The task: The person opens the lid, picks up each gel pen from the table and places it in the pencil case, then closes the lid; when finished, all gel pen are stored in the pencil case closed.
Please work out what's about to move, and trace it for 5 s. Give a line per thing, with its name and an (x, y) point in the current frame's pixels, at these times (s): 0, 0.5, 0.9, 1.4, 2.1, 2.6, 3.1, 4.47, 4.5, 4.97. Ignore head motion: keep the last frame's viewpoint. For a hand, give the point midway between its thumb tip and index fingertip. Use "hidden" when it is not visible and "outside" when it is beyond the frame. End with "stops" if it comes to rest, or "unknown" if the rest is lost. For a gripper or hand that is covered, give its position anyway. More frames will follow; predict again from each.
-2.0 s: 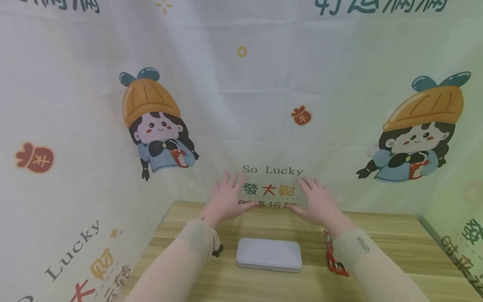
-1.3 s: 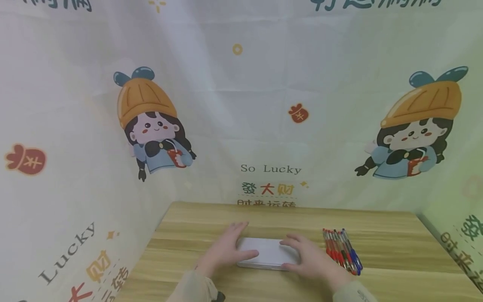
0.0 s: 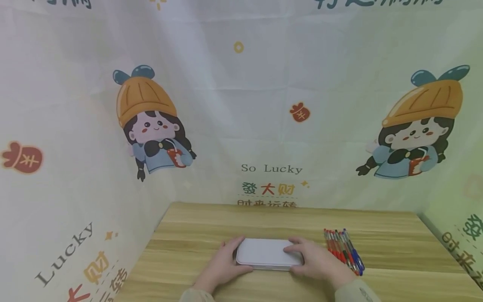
blue gel pen: (351, 252) (351, 252) (351, 252) (351, 252) (351, 252) (351, 252) (351, 252) (351, 241) (349, 240) (321, 227)
right hand: (278, 253) (277, 247) (285, 229) (283, 218) (285, 217) (315, 220) (341, 237) (341, 239) (341, 238) (311, 225)

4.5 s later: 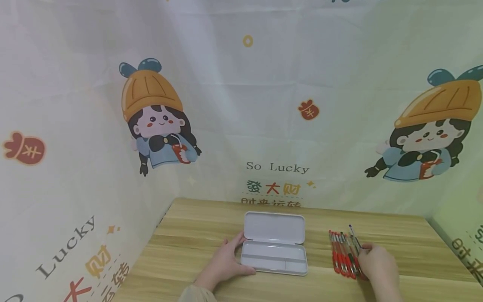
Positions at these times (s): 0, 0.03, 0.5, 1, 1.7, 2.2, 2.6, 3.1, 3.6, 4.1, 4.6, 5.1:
blue gel pen: (358, 245) (356, 243) (328, 229) (288, 239) (279, 253) (276, 256) stops
blue gel pen: (361, 253) (361, 253) (361, 253) (361, 253) (361, 253) (361, 253) (361, 253) (361, 253) (361, 253) (357, 251) (359, 253) (354, 244)
right hand: (347, 242) (346, 240) (317, 226) (283, 234) (273, 247) (273, 249) (294, 235) (329, 231) (343, 238) (346, 245) (350, 253) (342, 240)

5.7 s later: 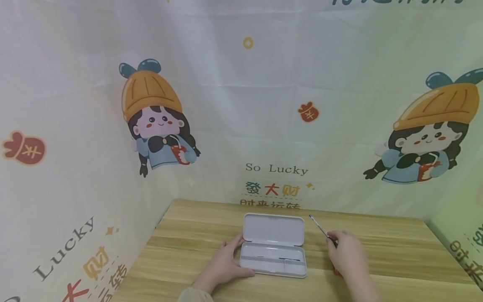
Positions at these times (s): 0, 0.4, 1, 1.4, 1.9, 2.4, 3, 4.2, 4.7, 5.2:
blue gel pen: (328, 236) (311, 235) (283, 249) (278, 256) (276, 256) (277, 250) stops
right hand: (315, 231) (301, 231) (278, 245) (272, 251) (270, 250) (272, 248) (319, 234) unknown

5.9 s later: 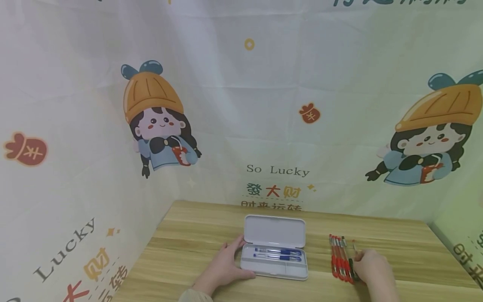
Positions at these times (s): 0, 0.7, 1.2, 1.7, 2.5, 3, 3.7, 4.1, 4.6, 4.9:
red gel pen: (355, 255) (343, 238) (312, 236) (287, 244) (276, 255) (276, 258) stops
right hand: (342, 256) (330, 235) (304, 234) (284, 242) (274, 250) (273, 251) (313, 234) (333, 237) (339, 246) (341, 248)

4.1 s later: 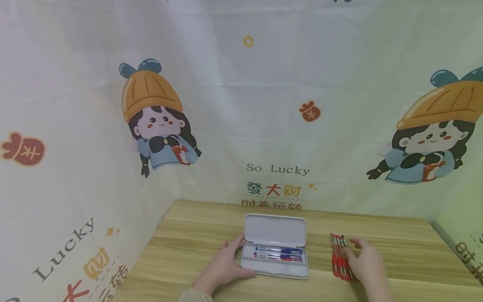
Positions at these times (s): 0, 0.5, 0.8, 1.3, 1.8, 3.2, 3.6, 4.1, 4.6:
black gel pen: (346, 246) (349, 255) (350, 255) (352, 255) (336, 238) (278, 251) (276, 254) stops
right hand: (333, 236) (340, 245) (342, 247) (343, 250) (322, 233) (273, 246) (270, 248) (277, 241) (301, 233)

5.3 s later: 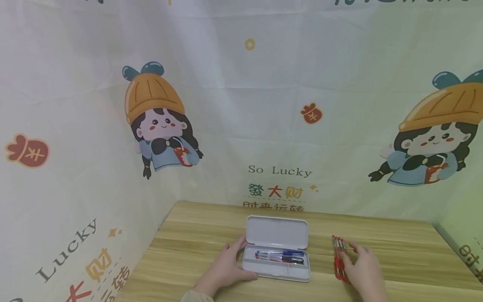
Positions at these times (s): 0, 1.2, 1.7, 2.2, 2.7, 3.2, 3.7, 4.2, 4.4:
red gel pen: (344, 249) (346, 257) (347, 258) (330, 250) (322, 247) (292, 248) (274, 255) (271, 259) (271, 259)
right hand: (332, 240) (335, 254) (335, 251) (317, 243) (309, 240) (284, 242) (268, 248) (265, 250) (264, 250)

